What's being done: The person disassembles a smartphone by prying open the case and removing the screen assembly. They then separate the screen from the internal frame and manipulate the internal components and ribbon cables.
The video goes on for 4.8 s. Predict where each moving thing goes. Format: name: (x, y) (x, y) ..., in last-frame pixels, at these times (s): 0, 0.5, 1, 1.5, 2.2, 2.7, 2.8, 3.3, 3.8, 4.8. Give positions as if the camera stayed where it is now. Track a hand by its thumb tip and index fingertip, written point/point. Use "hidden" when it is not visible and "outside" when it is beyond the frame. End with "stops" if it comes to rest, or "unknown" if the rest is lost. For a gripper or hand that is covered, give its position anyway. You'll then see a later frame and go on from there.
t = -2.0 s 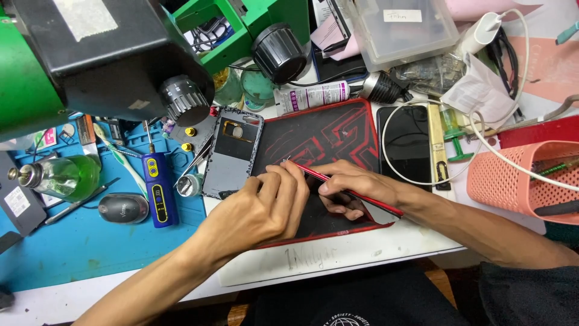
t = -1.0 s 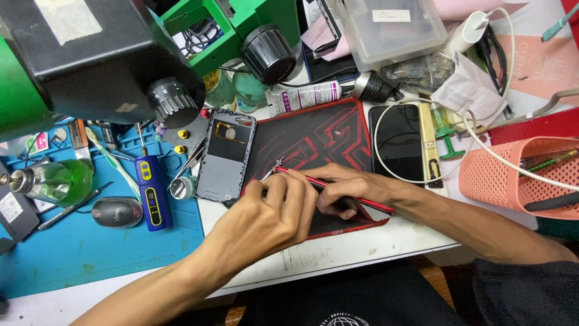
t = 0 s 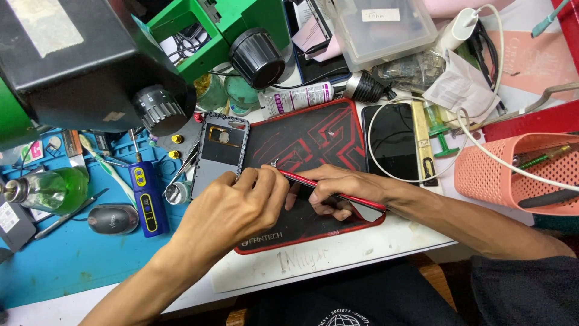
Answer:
black phone screen assembly with circuit board: (324, 199) (325, 198) (322, 197) (325, 199) (322, 191) (328, 188) (328, 189) (330, 189) stops
red phone back housing: (328, 190) (330, 188) (326, 189) (328, 193) (333, 184) (342, 178) (342, 178) (344, 177) (343, 183) (343, 182)
left hand: (280, 189)/(269, 179) (255, 176)/(264, 167) (252, 168)/(265, 172) (250, 176)/(263, 178) (262, 168)/(258, 170) (278, 160)/(268, 157) (279, 157)/(267, 156) (280, 163)/(268, 157) (274, 175)/(272, 172) (277, 165)/(283, 154)
right hand: (314, 196)/(293, 207) (310, 194)/(289, 207) (310, 198)/(288, 208) (310, 203)/(276, 190) (313, 180)/(273, 171) (324, 164)/(285, 197) (323, 161)/(286, 195) (326, 156)/(287, 195) (326, 175)/(297, 192) (330, 169)/(280, 167)

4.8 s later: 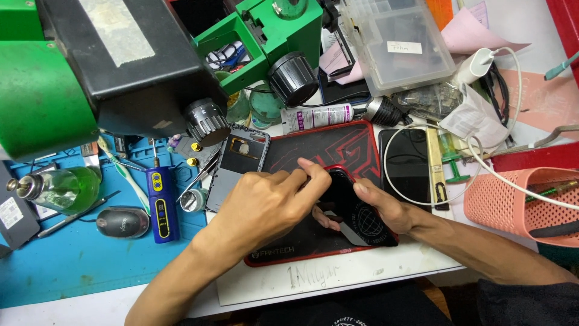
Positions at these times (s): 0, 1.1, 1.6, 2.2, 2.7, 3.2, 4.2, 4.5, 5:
black phone screen assembly with circuit board: (353, 208) (353, 204) (351, 202) (353, 207) (351, 207) (351, 205) (352, 192) (346, 190) (335, 198)
red phone back housing: (364, 199) (367, 196) (368, 194) (369, 200) (369, 199) (369, 197) (367, 185) (363, 185) (353, 190)
black lens protector card with clear film: hidden hidden hidden hidden hidden hidden hidden (229, 173) (218, 213)
left hand: (302, 179)/(308, 168) (291, 178)/(309, 168) (301, 172)/(310, 163) (325, 177)/(315, 172) (295, 176)/(311, 172) (284, 181)/(303, 171) (270, 161)/(262, 162) (229, 163)/(232, 154) (340, 235)/(322, 214)
right hand: (354, 186)/(301, 180) (351, 179)/(323, 212) (356, 182)/(317, 194) (358, 190)/(324, 211) (354, 191)/(325, 213) (360, 184)/(315, 194) (353, 154)/(302, 165) (345, 155)/(314, 141) (336, 169)/(322, 132)

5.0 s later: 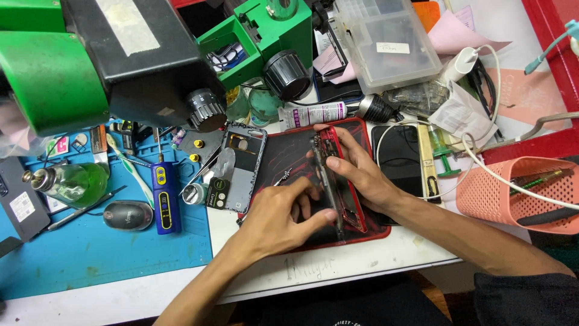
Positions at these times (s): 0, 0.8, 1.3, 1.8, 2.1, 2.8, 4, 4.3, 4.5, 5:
black phone screen assembly with circuit board: (328, 186) (293, 176) (288, 178) (298, 179) (304, 174) (307, 174) (309, 186) (310, 185) stops
red phone back housing: (346, 179) (341, 169) (344, 168) (352, 166) stops
white phone battery with yellow edges: hidden (294, 183) (289, 185) (299, 186) (306, 180) (308, 183) (309, 194) stops
left hand: (333, 219)/(317, 201) (290, 178)/(290, 191) (284, 178)/(283, 195) (293, 187)/(289, 206) (294, 180)/(298, 194) (279, 177)/(268, 187) (313, 173)/(333, 149) (315, 173)/(334, 149) stops
right hand: (329, 158)/(317, 126) (340, 148)/(331, 138) (334, 169)/(348, 98) (328, 184)/(308, 149) (327, 174)/(319, 133) (315, 184)/(309, 156) (318, 193)/(310, 161) (320, 196)/(311, 161) (321, 197)/(311, 158) (321, 199)/(312, 152)

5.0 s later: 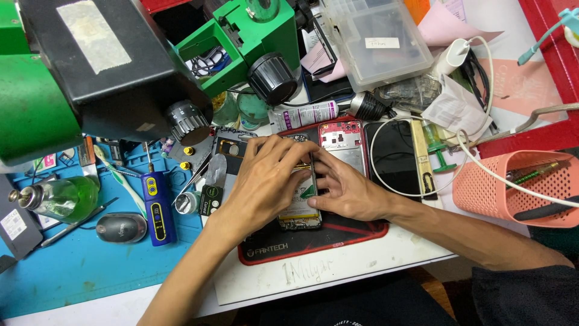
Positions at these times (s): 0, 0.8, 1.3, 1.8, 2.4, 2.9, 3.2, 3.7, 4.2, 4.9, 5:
black phone screen assembly with circuit board: (299, 183) (301, 182) (303, 157) (302, 152) (304, 165) (311, 156) (312, 164) (315, 170) (328, 162) (345, 151) (345, 153)
white phone battery with yellow edges: (299, 192) (301, 190) (302, 164) (299, 164) (303, 175) (309, 167) (310, 177) (312, 184) (315, 195) (278, 142) (277, 139)
left hand: (308, 173)/(319, 149) (307, 173)/(318, 150) (310, 179)/(307, 167) (308, 172)/(307, 175) (312, 177)/(311, 182) (322, 178)/(307, 183) (313, 168)/(308, 187) (318, 174)/(311, 198) (294, 170)/(291, 196) (255, 123)/(264, 145) (257, 127)/(261, 147)
right hand: (315, 200)/(303, 153) (312, 203)/(301, 151) (313, 192)/(314, 129) (312, 193)/(310, 131) (313, 204)/(311, 138) (319, 196)/(318, 132) (317, 208)/(314, 132) (324, 215)/(309, 137) (325, 206)/(319, 159) (345, 138)/(327, 128) (347, 134)/(328, 130)

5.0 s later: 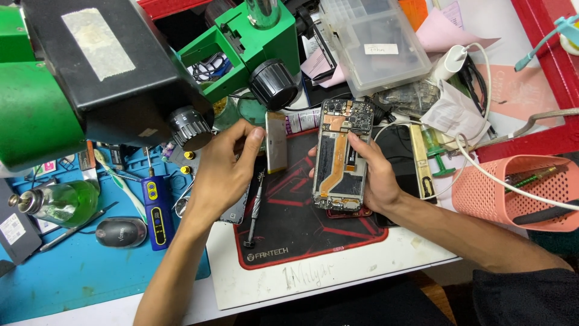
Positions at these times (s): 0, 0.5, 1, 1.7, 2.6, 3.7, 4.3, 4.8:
black phone screen assembly with circuit board: (343, 156) (335, 163) (330, 167) (308, 176) (301, 164) (327, 196) (312, 195) (299, 198)
white phone battery with yellow edges: (276, 142) (291, 154) (289, 158) hidden hidden (275, 173) stops
left hand: (257, 130)/(260, 150) (273, 144)/(272, 159) (276, 153)/(268, 156) (278, 146)/(288, 125) (266, 135)/(272, 113) (262, 176)/(263, 178) (290, 208)/(297, 205) (281, 200)/(278, 219)
right hand: (345, 138)/(326, 133) (337, 148)/(319, 140) (334, 162)/(316, 144) (313, 179)/(298, 150) (318, 212)/(306, 144) (333, 198)/(277, 164) (310, 203)/(291, 181) (305, 209)/(288, 172)

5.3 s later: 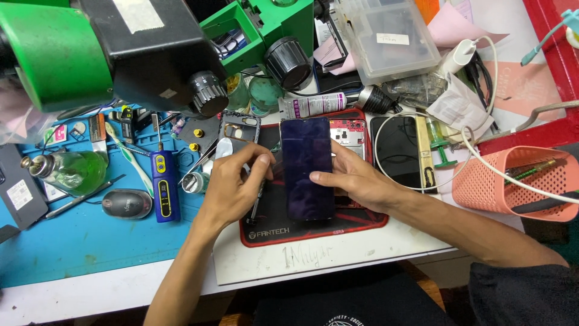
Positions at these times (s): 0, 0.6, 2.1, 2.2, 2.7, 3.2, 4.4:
black phone screen assembly with circuit board: (308, 169) (311, 182) (297, 215) (297, 215) (296, 215) (297, 215) (244, 150)
phone back cover with gray interior: (236, 151) (236, 151) (239, 156) (238, 154) (215, 144) (229, 156) hidden
left hand: (264, 155)/(275, 165) (276, 170)/(285, 176) (257, 162)/(230, 116) (256, 162)/(235, 121) (206, 146)/(211, 130) (239, 163)/(230, 136) (210, 128)/(221, 126)
right hand: (313, 177)/(301, 147) (314, 184)/(302, 155) (313, 232)/(296, 177) (312, 232)/(294, 175) (313, 232)/(295, 178) (313, 232)/(295, 178) (320, 202)/(321, 173)

